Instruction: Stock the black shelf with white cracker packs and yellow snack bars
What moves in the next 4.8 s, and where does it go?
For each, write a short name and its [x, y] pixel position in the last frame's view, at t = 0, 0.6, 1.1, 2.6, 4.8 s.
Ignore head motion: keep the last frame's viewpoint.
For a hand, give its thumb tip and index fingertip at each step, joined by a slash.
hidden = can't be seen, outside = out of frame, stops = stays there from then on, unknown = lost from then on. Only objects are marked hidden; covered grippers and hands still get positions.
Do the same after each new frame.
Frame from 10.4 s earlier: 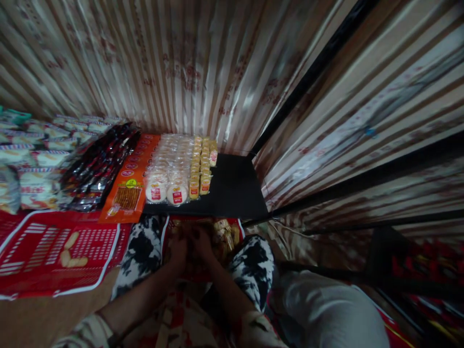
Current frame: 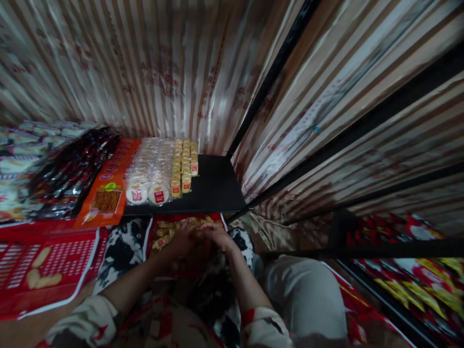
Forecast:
yellow snack bar: [199, 233] [195, 224] [198, 226] [201, 175] [194, 173]
left hand: [194, 238]/[199, 227] [194, 212]/[202, 220] [203, 210]/[202, 225] [205, 190]/[204, 185] unknown
right hand: [201, 232]/[200, 232] [201, 222]/[200, 213] [205, 219]/[203, 213] [202, 179]/[203, 176] [186, 241]/[186, 240]

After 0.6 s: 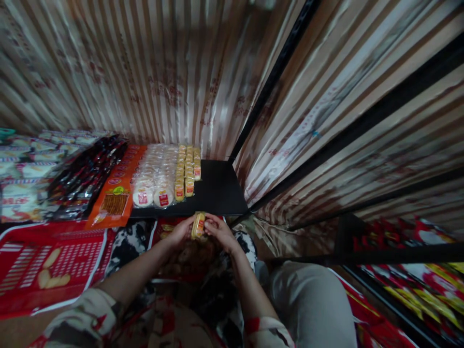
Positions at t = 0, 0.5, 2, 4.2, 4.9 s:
yellow snack bar: [198, 226] [201, 228] [204, 179] [197, 177] [197, 177]
left hand: [197, 215]/[204, 223] [206, 213]/[205, 228] [207, 193]/[207, 189] unknown
right hand: [204, 225]/[203, 216] [208, 221]/[205, 216] [204, 183]/[205, 180] [189, 244]/[189, 244] [204, 220]/[202, 223]

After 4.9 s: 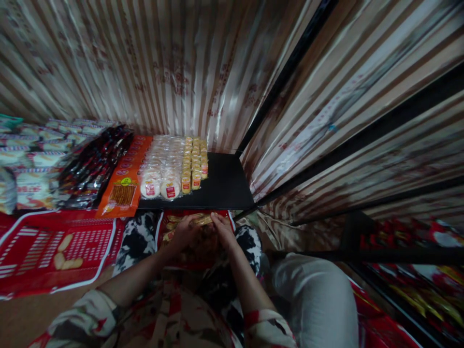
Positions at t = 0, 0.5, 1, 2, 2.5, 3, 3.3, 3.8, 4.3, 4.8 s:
yellow snack bar: [204, 220] [204, 212] [213, 199] [206, 174] stops
yellow snack bar: hidden hidden hidden hidden hidden hidden hidden hidden [197, 223] [206, 213]
left hand: [197, 224]/[199, 218] [202, 201]/[199, 212] [209, 196]/[207, 195] [213, 190]/[208, 180] [210, 187]/[207, 180] [209, 205]/[214, 204] [195, 234]/[200, 230] [192, 242]/[198, 235] [198, 230]/[196, 232] [203, 219]/[201, 220]
right hand: [211, 214]/[209, 217] [207, 217]/[206, 212] [211, 205]/[211, 200] [207, 179]/[208, 173] [207, 180]/[206, 173] [216, 194]/[215, 190] [201, 226]/[198, 224] [197, 235]/[194, 227] [203, 216]/[200, 222] [212, 208]/[210, 212]

